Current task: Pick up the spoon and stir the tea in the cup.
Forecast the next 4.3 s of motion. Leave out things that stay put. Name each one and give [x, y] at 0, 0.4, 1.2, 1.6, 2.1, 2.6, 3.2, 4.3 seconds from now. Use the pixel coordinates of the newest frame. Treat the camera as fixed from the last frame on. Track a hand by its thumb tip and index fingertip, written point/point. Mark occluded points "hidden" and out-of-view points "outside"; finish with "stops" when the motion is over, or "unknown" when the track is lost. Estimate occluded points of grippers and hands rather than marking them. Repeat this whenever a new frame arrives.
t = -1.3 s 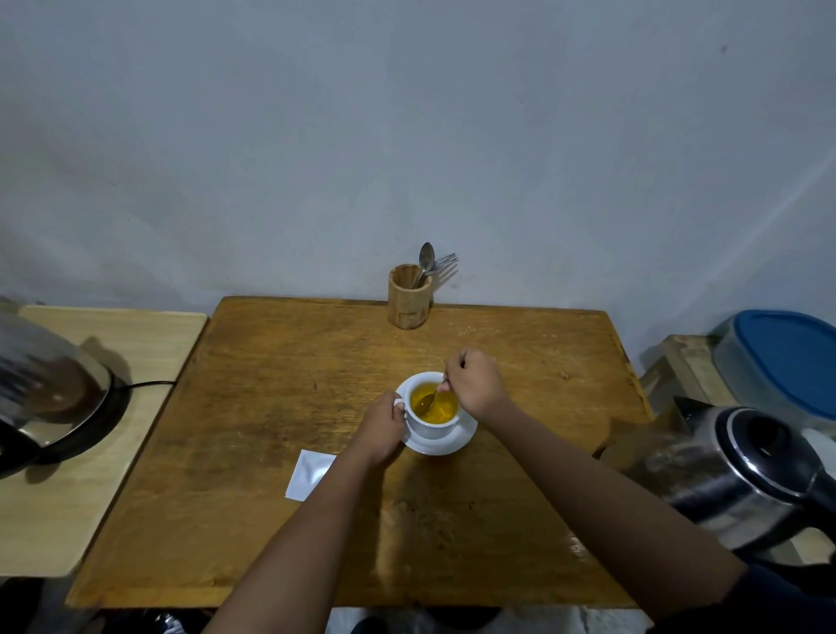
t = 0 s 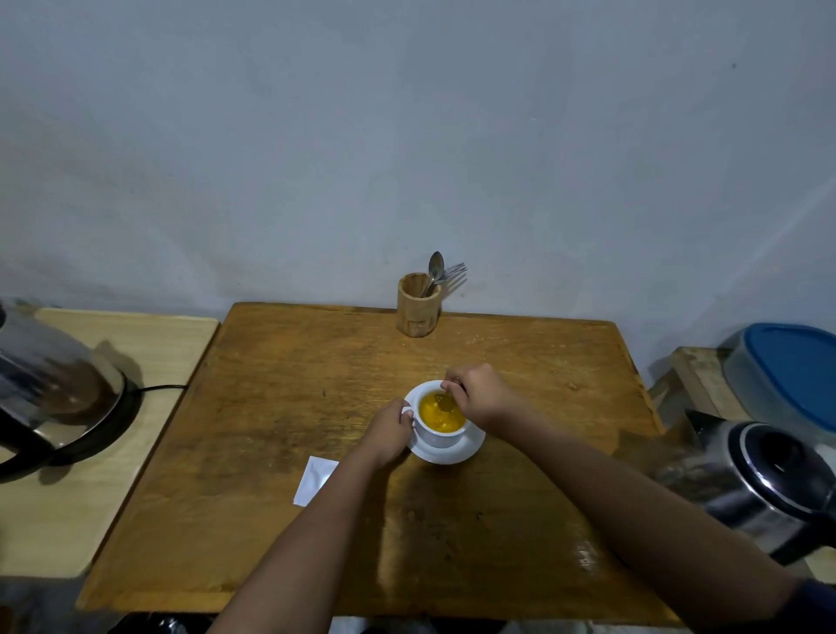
metal teaspoon: [447, 396] [450, 417] [450, 416] [445, 396] [457, 417] [471, 398] [519, 373] [513, 431]
left hand: [411, 408]/[417, 412] [411, 409]/[417, 416] [410, 408]/[417, 416] [412, 409]/[415, 415] [410, 409]/[416, 411] [407, 410]/[409, 412] [405, 413]/[406, 407] [399, 415]/[396, 405]
right hand: [444, 382]/[446, 391] [440, 395]/[445, 404] [445, 395]/[447, 405] [441, 383]/[440, 392] [449, 404]/[455, 412] [479, 391]/[477, 401] [554, 391]/[545, 384] [516, 470]/[519, 457]

